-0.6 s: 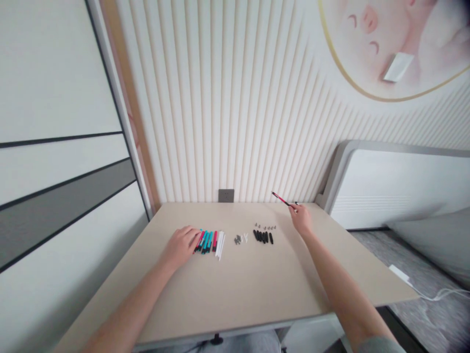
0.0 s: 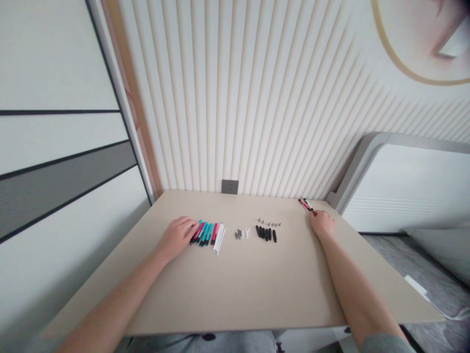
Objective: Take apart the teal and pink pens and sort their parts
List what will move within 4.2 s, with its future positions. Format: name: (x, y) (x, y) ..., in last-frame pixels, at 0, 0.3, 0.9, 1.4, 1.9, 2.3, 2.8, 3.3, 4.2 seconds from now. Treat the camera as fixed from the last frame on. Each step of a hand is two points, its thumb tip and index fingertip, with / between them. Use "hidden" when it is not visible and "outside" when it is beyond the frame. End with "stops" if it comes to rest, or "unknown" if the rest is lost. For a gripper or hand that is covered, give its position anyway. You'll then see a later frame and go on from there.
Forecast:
left hand: (198, 227)/(199, 228) (199, 227)/(199, 229) (199, 228)/(199, 230) (199, 230)/(201, 230) (198, 242)/(204, 232) (197, 251)/(204, 237) (198, 246)/(205, 236) (198, 246)/(204, 233) (199, 240)/(203, 232)
right hand: (311, 214)/(311, 213) (311, 215)/(311, 216) (313, 215)/(314, 219) (314, 216)/(317, 220) (259, 209)/(259, 213) (246, 230)/(246, 234) (242, 234)/(241, 233) (238, 243)/(236, 236) (238, 243)/(235, 237)

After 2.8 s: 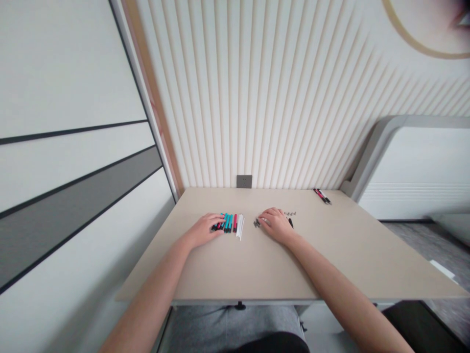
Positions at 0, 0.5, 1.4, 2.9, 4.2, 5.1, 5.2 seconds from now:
pink pen barrel: (219, 226) (219, 223) (219, 219) (223, 217) (239, 226) stops
left hand: (222, 232)/(227, 223) (222, 232)/(226, 220) (223, 227)/(225, 220) (223, 225)/(224, 221) (234, 230)/(237, 226) (232, 227)/(233, 227) (233, 229)/(233, 228)
right hand: (260, 220)/(259, 220) (257, 228)/(254, 223) (257, 228)/(254, 224) (257, 227)/(253, 223) (253, 227)/(250, 227) (252, 230)/(252, 230) (253, 229)/(253, 231)

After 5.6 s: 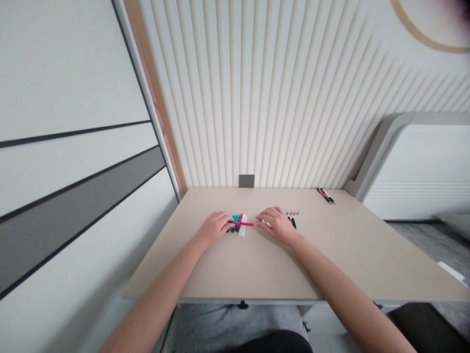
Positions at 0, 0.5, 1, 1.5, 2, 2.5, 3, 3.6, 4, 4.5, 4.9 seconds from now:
pink pen barrel: (242, 224) (240, 223) (239, 223) (241, 223) (240, 221) (241, 224) (231, 210) (238, 221) stops
left hand: (234, 226)/(234, 224) (232, 224)/(232, 223) (231, 225)/(232, 223) (233, 225)/(233, 223) (232, 224)/(232, 223) (234, 227)/(234, 225) (228, 215)/(230, 216) (231, 223)/(232, 222) stops
right hand: (259, 225)/(257, 222) (263, 227)/(265, 226) (263, 221)/(261, 223) (258, 224)/(255, 223) (258, 223)/(255, 222) (254, 223)/(252, 220) (259, 220)/(253, 214) (268, 214)/(263, 214) (264, 221)/(259, 220) (252, 237)/(246, 237) (251, 240)/(243, 239)

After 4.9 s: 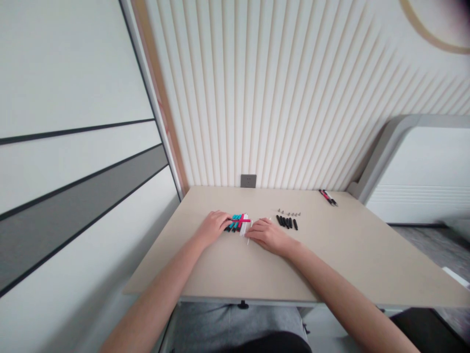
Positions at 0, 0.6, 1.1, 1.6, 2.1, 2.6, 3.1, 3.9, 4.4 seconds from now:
white pen refill: (249, 233) (250, 230) (259, 221) (257, 223) (256, 217) (255, 220) (254, 218) stops
right hand: (252, 240)/(244, 239) (252, 235)/(250, 236) (264, 221)/(261, 222) (262, 223)/(254, 220) (266, 218)/(262, 213) (264, 220)/(263, 223) (263, 220)/(262, 225) (266, 225)/(267, 227) (268, 217)/(268, 220)

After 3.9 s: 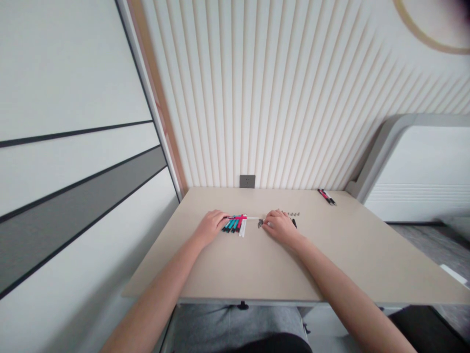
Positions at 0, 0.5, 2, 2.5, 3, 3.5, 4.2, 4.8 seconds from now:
right hand: (265, 224)/(266, 227) (267, 217)/(267, 219) (266, 218)/(266, 221) (266, 218)/(266, 221) (265, 219)/(264, 222) (264, 218)/(261, 218) (276, 217)/(277, 217) (274, 211)/(275, 211)

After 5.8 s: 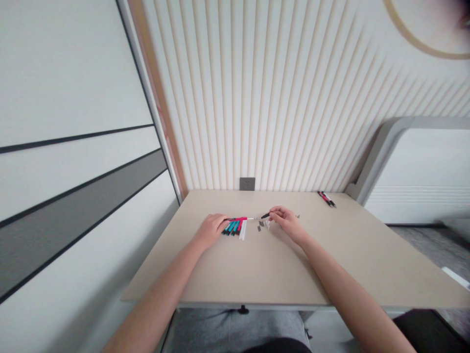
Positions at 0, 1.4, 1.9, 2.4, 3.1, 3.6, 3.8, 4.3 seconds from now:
black pen grip section: (267, 215) (259, 219) (259, 224) (258, 225) (259, 227) (258, 225) stops
right hand: (271, 213)/(270, 212) (264, 223)/(263, 219) (263, 221)/(259, 227) (261, 226)/(259, 227) (262, 223)/(261, 239) (262, 224)/(264, 238) (260, 228)/(257, 224) (261, 226)/(258, 227)

